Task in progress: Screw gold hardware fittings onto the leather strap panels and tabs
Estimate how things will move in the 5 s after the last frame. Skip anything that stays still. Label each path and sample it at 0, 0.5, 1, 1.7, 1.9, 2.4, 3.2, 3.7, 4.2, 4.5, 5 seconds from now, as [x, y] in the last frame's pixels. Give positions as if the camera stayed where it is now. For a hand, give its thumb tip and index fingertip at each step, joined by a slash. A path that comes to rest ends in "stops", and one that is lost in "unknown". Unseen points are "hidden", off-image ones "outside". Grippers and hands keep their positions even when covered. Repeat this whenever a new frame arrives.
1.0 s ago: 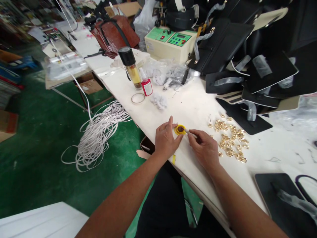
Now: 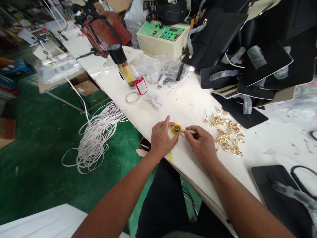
small white-handled screwdriver: [189, 132] [190, 132] [191, 130] [194, 128] [209, 124] [227, 122] [209, 132] [227, 146] [220, 146] stops
gold ring fitting: hidden hidden hidden hidden hidden [211, 146] [193, 154] [199, 149] stops
left hand: [175, 135]/[172, 115] [176, 135]/[172, 115] [175, 135]/[172, 116] [195, 160]/[196, 156] [202, 153]/[201, 142] [214, 147]/[211, 144] [195, 150]/[191, 149] [203, 151]/[195, 143] [201, 149]/[193, 146] stops
right hand: [186, 131]/[186, 131] [186, 132]/[186, 131] [188, 129]/[189, 128] [197, 125]/[195, 127] [215, 123]/[212, 125] [235, 121]/[228, 118] [217, 131]/[213, 127] [230, 143]/[227, 142] [221, 143]/[219, 144] stops

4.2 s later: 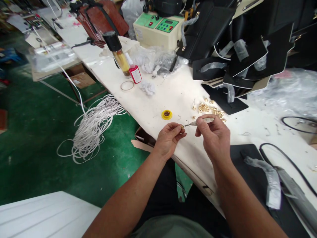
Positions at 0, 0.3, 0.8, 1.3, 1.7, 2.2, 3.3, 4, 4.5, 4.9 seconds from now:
small white-handled screwdriver: [198, 122] [197, 122] [197, 123] [202, 124] [225, 115] [231, 113] [204, 123] [202, 124] [204, 120] [205, 120]
gold ring fitting: hidden hidden hidden hidden hidden [195, 117] [184, 128] [182, 130] [201, 131] [203, 138]
left hand: [183, 126]/[178, 126] [183, 127]/[178, 127] [183, 127]/[178, 126] [185, 127]/[179, 128] [176, 134]/[178, 132] [195, 118]/[195, 116] [185, 126]/[180, 124] [183, 124]/[178, 122] [207, 133]/[199, 129] [209, 142]/[203, 138]
right hand: [198, 119]/[198, 121] [198, 119]/[197, 120] [197, 120]/[197, 121] [203, 118]/[202, 121] [229, 109]/[226, 113] [236, 108]/[230, 112] [205, 119]/[203, 120] [203, 119]/[202, 121] [203, 121]/[203, 118] [205, 119]/[204, 116]

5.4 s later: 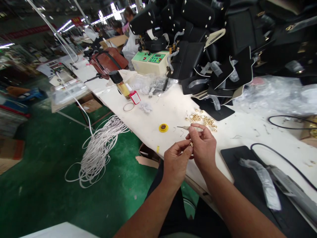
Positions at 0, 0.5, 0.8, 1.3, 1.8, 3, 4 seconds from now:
small white-handled screwdriver: [190, 128] [189, 134] [187, 136] [187, 136] [185, 135] [206, 121] [172, 126]
gold ring fitting: [191, 144] [174, 140] [174, 140] [175, 141] [175, 145] hidden [176, 145]
gold ring fitting: hidden hidden hidden hidden hidden [196, 137] [163, 138]
left hand: [194, 146]/[193, 142] [175, 141]/[174, 139] [175, 142]/[174, 139] [175, 142]/[174, 139] [174, 143]/[174, 141] [196, 141]/[195, 140] [164, 139]/[164, 137]
right hand: [190, 127]/[190, 126] [189, 131]/[189, 133] [188, 132]/[187, 135] [186, 132]/[187, 135] [184, 131]/[185, 134] [210, 118]/[209, 121] [167, 127]/[168, 126]

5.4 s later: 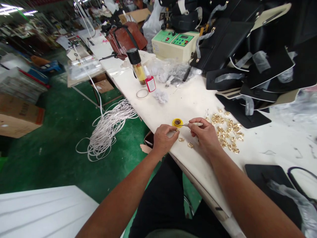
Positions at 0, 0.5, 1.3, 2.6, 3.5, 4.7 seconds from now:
small white-handled screwdriver: [192, 124] [189, 126] [192, 125] [253, 133] [213, 142] [210, 143]
left hand: [177, 132]/[176, 130] [177, 131]/[177, 128] [177, 131]/[177, 129] [215, 137]/[214, 137] [195, 142]/[190, 141] [194, 144]/[187, 131]
right hand: [188, 124]/[189, 123] [186, 125]/[187, 125] [189, 123]/[191, 123] [255, 130]/[254, 131] [210, 141]/[211, 139] [206, 142]/[209, 140]

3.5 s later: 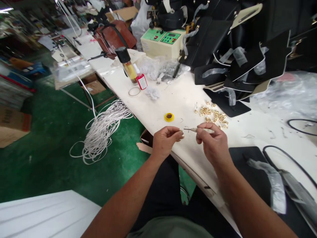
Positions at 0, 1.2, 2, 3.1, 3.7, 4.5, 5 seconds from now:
small white-handled screwdriver: [199, 130] [197, 131] [199, 132] [239, 120] [233, 119] [207, 130] [207, 130]
gold ring fitting: [182, 134] [182, 131] [181, 131] [174, 137] [174, 137] hidden hidden
gold ring fitting: hidden hidden hidden hidden [207, 131] [189, 131] [190, 133]
left hand: [184, 132]/[179, 131] [183, 134]/[177, 123] [182, 133]/[176, 122] [211, 137]/[211, 131] [208, 129]/[207, 130] [190, 128]/[190, 131] [191, 129]/[191, 132]
right hand: [196, 129]/[198, 128] [193, 130]/[196, 129] [195, 131]/[197, 132] [241, 114]/[240, 115] [233, 116]/[231, 116] [203, 128]/[204, 129] [204, 127]/[204, 128]

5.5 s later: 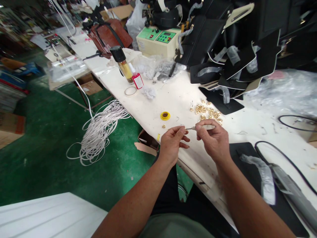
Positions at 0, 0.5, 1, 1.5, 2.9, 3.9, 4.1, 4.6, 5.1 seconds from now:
small white-handled screwdriver: [201, 128] [201, 125] [218, 118] [223, 116] [222, 111] [220, 112] [196, 110] [173, 114] [176, 115]
gold ring fitting: [185, 130] [186, 131] hidden hidden hidden hidden [175, 126] stops
left hand: [186, 128]/[185, 128] [189, 133]/[187, 129] [175, 123]/[177, 125] [193, 123]/[195, 121] [203, 121]/[202, 122] [198, 113]/[198, 115] [171, 106]/[170, 107] [160, 116]/[159, 117] [164, 111]/[163, 111]
right hand: [196, 125]/[197, 128] [199, 121]/[199, 125] [218, 113]/[215, 119] [224, 111]/[223, 115] [224, 106]/[225, 108] [222, 108]/[223, 110] [194, 109]/[197, 109] [169, 114]/[171, 114] [170, 115]/[172, 116]

